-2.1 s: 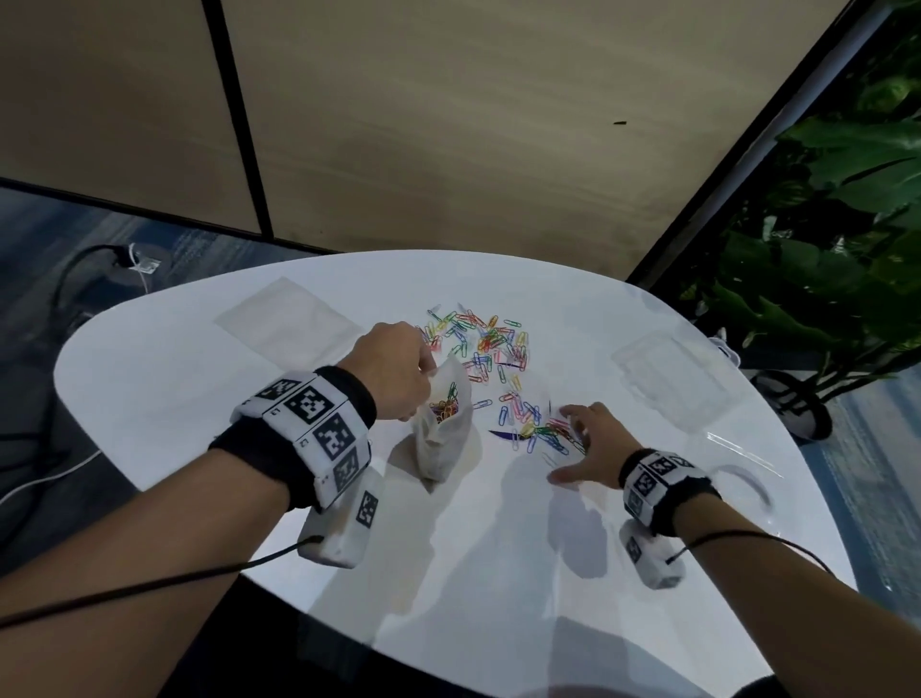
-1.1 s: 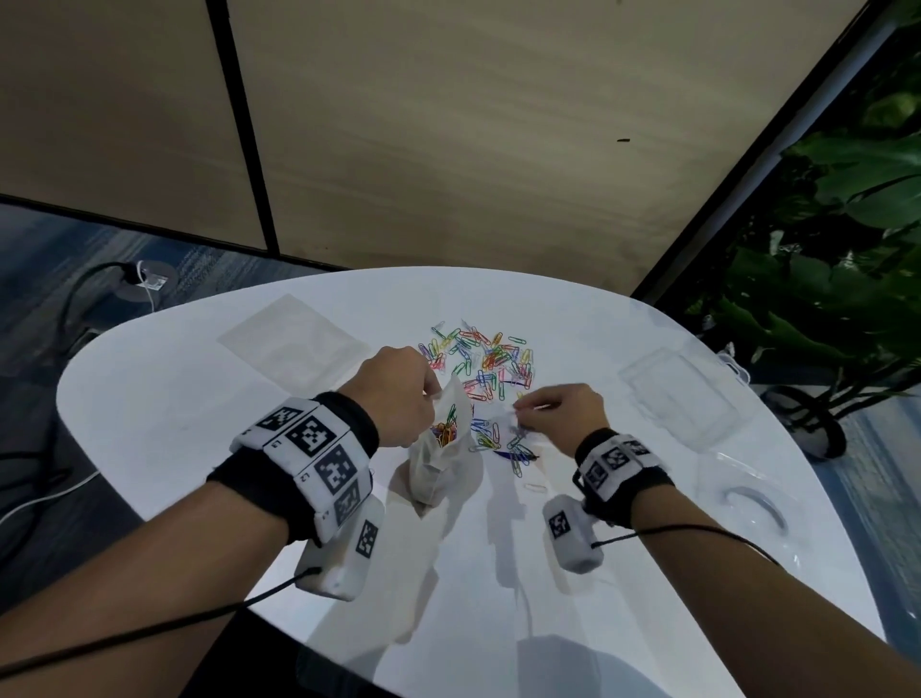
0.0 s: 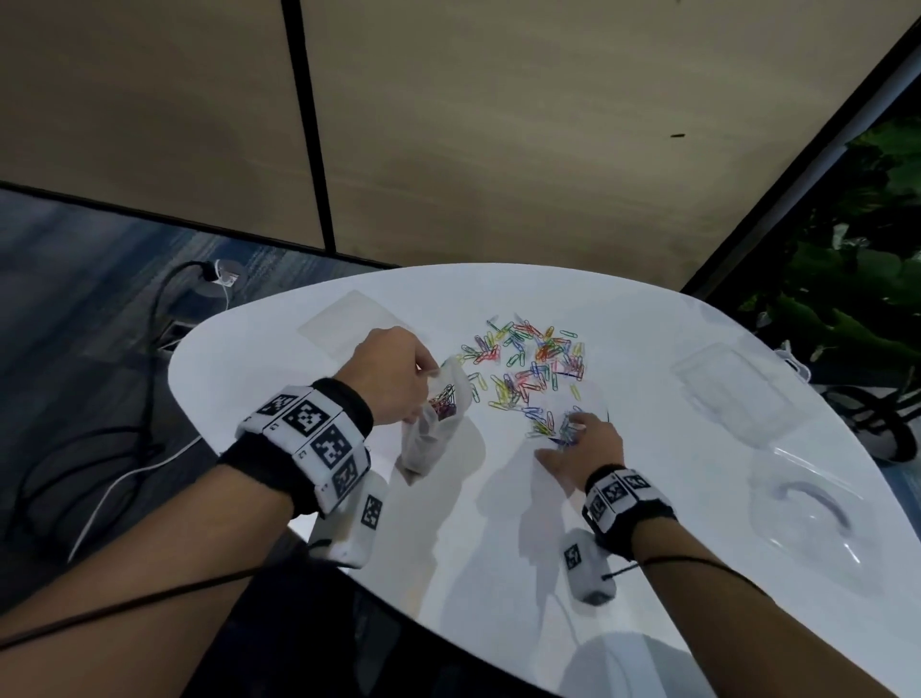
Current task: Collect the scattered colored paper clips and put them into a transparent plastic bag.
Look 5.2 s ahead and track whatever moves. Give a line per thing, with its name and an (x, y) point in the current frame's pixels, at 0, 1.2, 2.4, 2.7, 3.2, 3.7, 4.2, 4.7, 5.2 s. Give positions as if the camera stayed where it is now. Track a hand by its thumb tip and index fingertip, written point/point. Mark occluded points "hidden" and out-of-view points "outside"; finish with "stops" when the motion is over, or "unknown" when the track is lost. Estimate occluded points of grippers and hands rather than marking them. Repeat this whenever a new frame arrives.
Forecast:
transparent plastic bag: (436, 419) (439, 423) (403, 413) (421, 413) (439, 419) (429, 434) (430, 416) (435, 417) (455, 422)
left hand: (413, 373)/(434, 376) (431, 373)/(449, 377) (348, 371)/(374, 372) (389, 367)/(414, 371) (430, 374)/(448, 377) (436, 371)/(450, 377) (412, 367)/(430, 368) (419, 371)/(438, 369) (452, 373)/(468, 380)
right hand: (535, 453)/(566, 424) (485, 368)/(476, 364) (462, 392)/(442, 371) (509, 404)/(501, 407) (527, 356)/(527, 349) (454, 385)/(458, 399) (499, 446)/(481, 408) (559, 411)/(548, 378) (578, 402)/(566, 391)

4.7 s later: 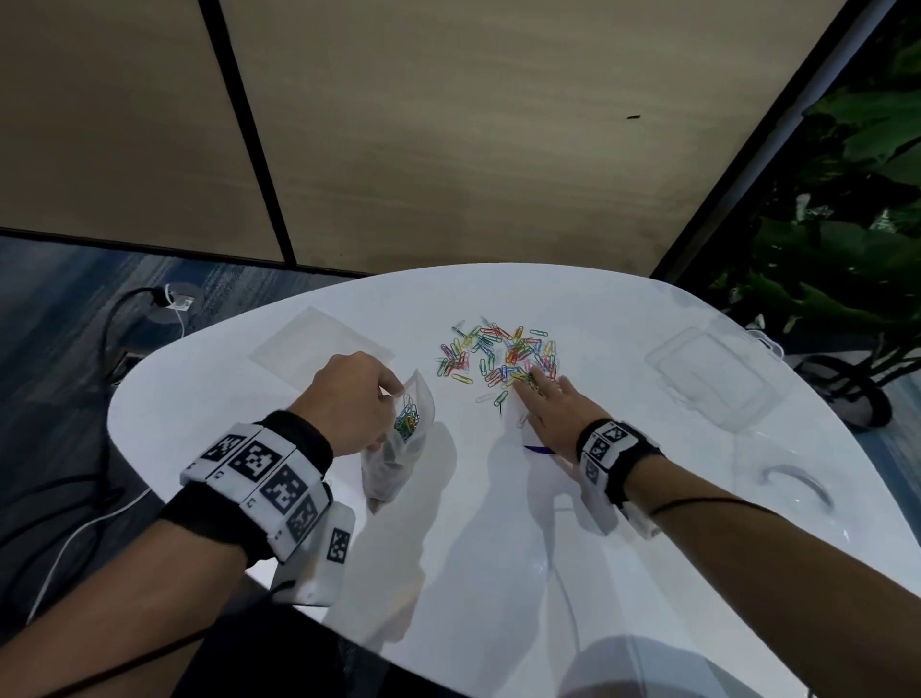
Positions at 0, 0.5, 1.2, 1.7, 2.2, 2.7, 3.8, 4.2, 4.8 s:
transparent plastic bag: (397, 443) (418, 447) (475, 447) (463, 433) (465, 429) (470, 426) (427, 417) (401, 419) (407, 420)
colored paper clips: (498, 355) (498, 355) (498, 355) (498, 355) (509, 377) (526, 367) (498, 375) (457, 358) (495, 384)
left hand: (375, 396)/(397, 390) (410, 395)/(429, 400) (469, 379)/(484, 380) (449, 382)/(470, 374) (443, 378)/(465, 374) (452, 384)/(474, 380) (399, 375)/(414, 373) (377, 374)/(395, 377) (385, 372)/(406, 372)
right hand: (534, 416)/(520, 382) (551, 406)/(539, 395) (490, 410)/(487, 399) (554, 345)/(566, 339) (530, 365)/(520, 367) (541, 345)/(530, 336) (491, 341)/(478, 338) (452, 339)/(458, 321) (502, 344)/(497, 340)

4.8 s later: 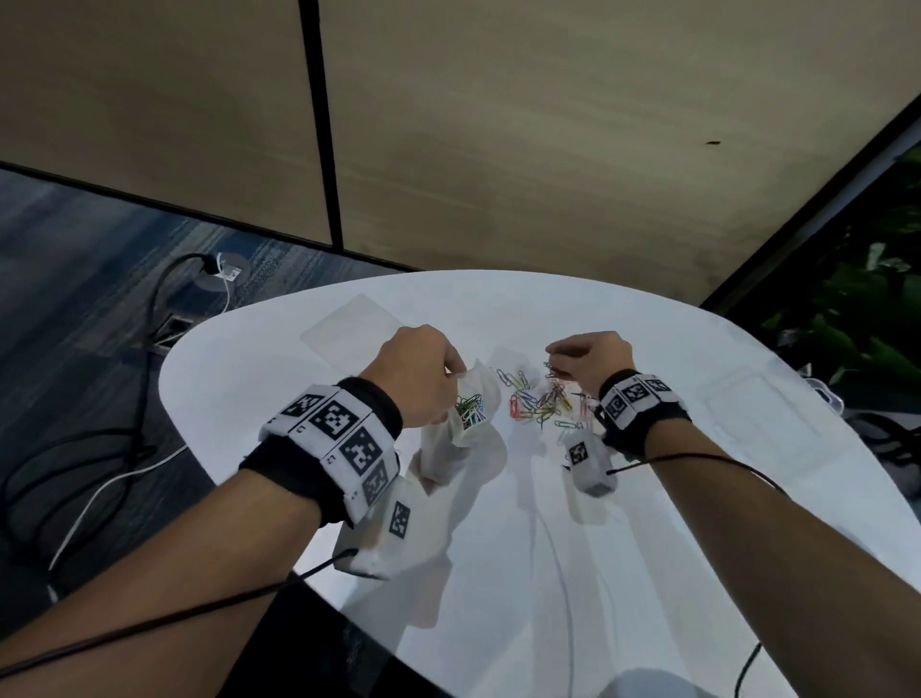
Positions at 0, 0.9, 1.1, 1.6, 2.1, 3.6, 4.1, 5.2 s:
transparent plastic bag: (459, 423) (453, 444) (451, 444) (452, 423) (456, 424) (455, 423) (460, 426) (455, 449)
colored paper clips: (541, 397) (590, 412) (590, 412) (590, 412) (579, 394) (535, 393) (559, 436) (595, 416)
left hand: (444, 371)/(463, 374) (454, 381)/(474, 380) (454, 380)/(473, 385) (420, 378)/(442, 378) (429, 378)/(449, 380) (427, 386)/(448, 381) (439, 383)/(458, 383) (457, 387)/(476, 389)
right hand: (554, 357)/(550, 353) (484, 403)/(463, 406) (481, 399)/(467, 413) (534, 354)/(517, 355) (523, 415)/(520, 418) (528, 406)/(527, 371) (561, 400)/(551, 406) (488, 405)/(468, 408)

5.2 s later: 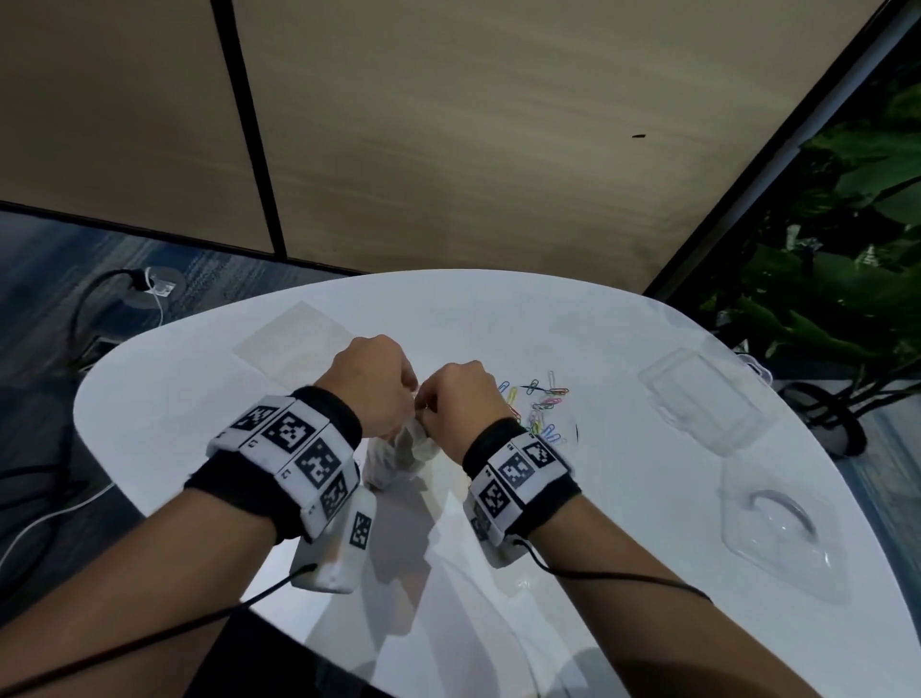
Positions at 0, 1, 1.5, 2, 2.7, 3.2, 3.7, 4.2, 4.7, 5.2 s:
transparent plastic bag: (399, 453) (394, 436) (398, 434) (401, 435) (399, 434) (406, 436) (417, 431) (407, 447) (410, 428) (415, 434)
colored paper clips: (537, 407) (516, 423) (506, 431) (481, 423) (481, 423) (512, 440) (519, 449) (498, 457) (498, 457) (505, 451)
left hand: (396, 390)/(417, 390) (376, 389)/(394, 387) (378, 388)/(397, 386) (380, 393)/(397, 401) (376, 389)/(390, 391) (386, 395)/(399, 397) (400, 396)/(408, 391) (399, 393)/(410, 391) (387, 391)/(398, 387) (397, 393)/(404, 390)
right hand: (431, 406)/(412, 411) (482, 430)/(467, 396) (536, 410)/(530, 419) (456, 368)/(455, 360) (461, 418)/(465, 386) (532, 450)/(525, 433) (530, 415)/(533, 408) (435, 402)/(424, 394) (535, 384)/(542, 369) (535, 483)/(501, 449)

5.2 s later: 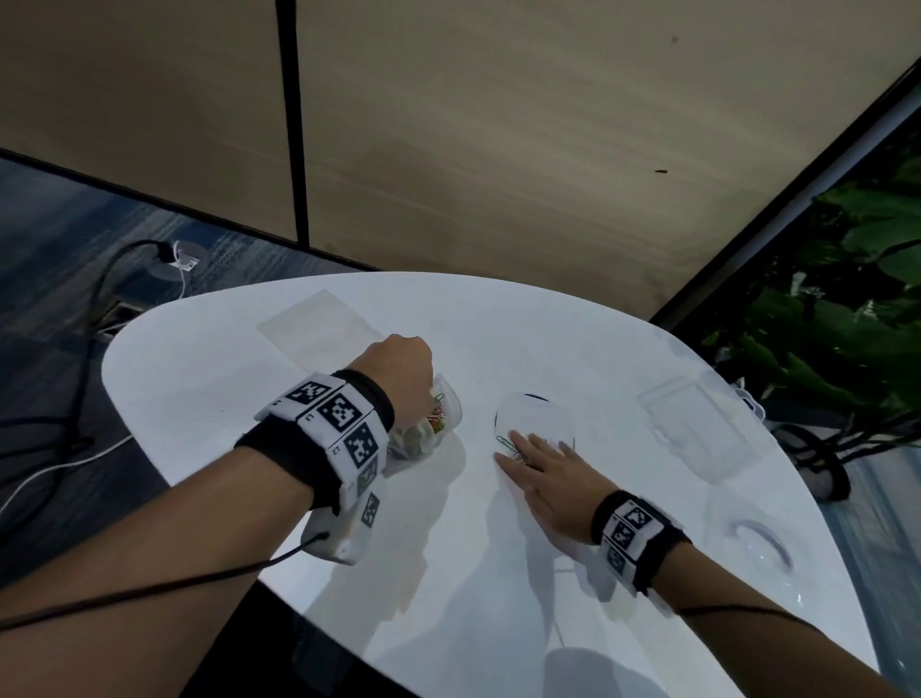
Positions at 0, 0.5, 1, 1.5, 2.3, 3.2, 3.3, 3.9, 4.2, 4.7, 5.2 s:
transparent plastic bag: (426, 423) (447, 433) (464, 444) (462, 439) (458, 444) (459, 448) (458, 450) (463, 447) (453, 446) (444, 446) (442, 449)
colored paper clips: (511, 446) (532, 474) (547, 482) (547, 482) (535, 477) (556, 449) (543, 417) (532, 523) (532, 523) (524, 513) (523, 518)
left hand: (414, 382)/(419, 381) (440, 398)/(442, 400) (460, 397)/(471, 415) (447, 386)/(465, 391) (445, 390)/(469, 398) (462, 400)/(475, 409) (460, 400)/(475, 409) (457, 398)/(474, 407) (448, 393)/(462, 400) (430, 392)/(447, 402) (429, 395)/(446, 402)
right hand: (530, 486)/(501, 450) (550, 485)/(539, 486) (526, 404)/(523, 400) (527, 383)/(515, 383) (534, 500)/(534, 453) (555, 451)/(558, 445) (544, 418)/(546, 413) (506, 420)/(498, 415) (558, 492)/(548, 484) (540, 518)/(536, 534) (524, 535)/(518, 527)

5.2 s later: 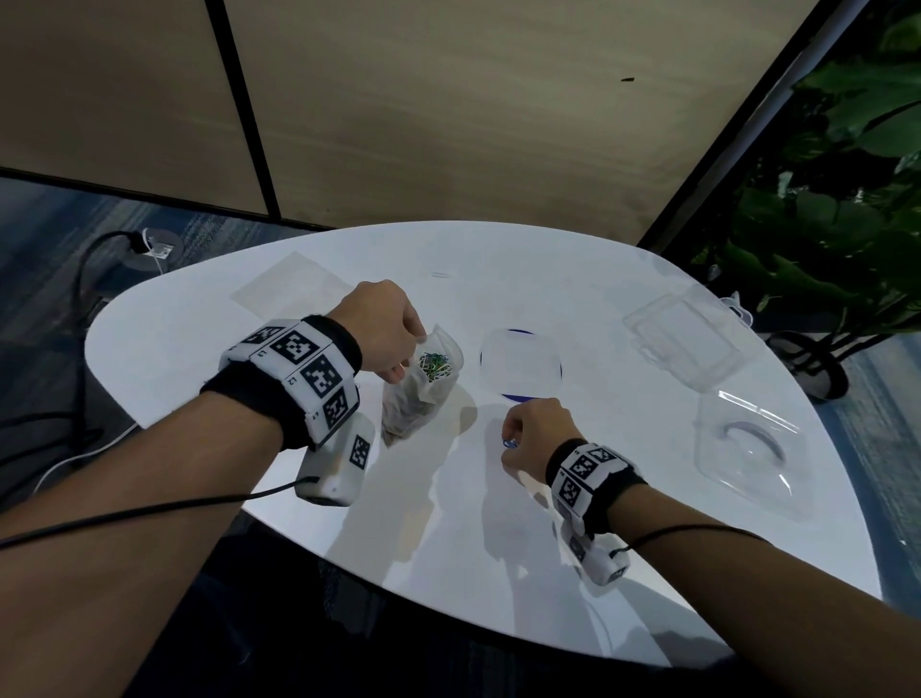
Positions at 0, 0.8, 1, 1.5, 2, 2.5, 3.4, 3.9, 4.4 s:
transparent plastic bag: (422, 384) (422, 385) (416, 384) (380, 368) (394, 374) (388, 381) (441, 425) (441, 428) (418, 397)
colored paper clips: (511, 442) (453, 343) (428, 361) (383, 350) (402, 358) (401, 361) (446, 440) (447, 446) (415, 411)
left hand: (401, 334)/(419, 340) (405, 335)/(423, 342) (397, 330)/(413, 336) (348, 314)/(371, 321) (372, 322)/(390, 329) (388, 324)/(402, 334) (442, 373)/(431, 375) (427, 380)/(414, 381) (377, 347)/(367, 352)
right hand: (516, 459)/(509, 451) (456, 361)/(458, 347) (431, 339)/(436, 333) (443, 278)/(449, 274) (466, 339)/(467, 347) (410, 388)/(418, 380) (443, 377)/(450, 383) (433, 368)/(440, 373) (477, 358)/(478, 362)

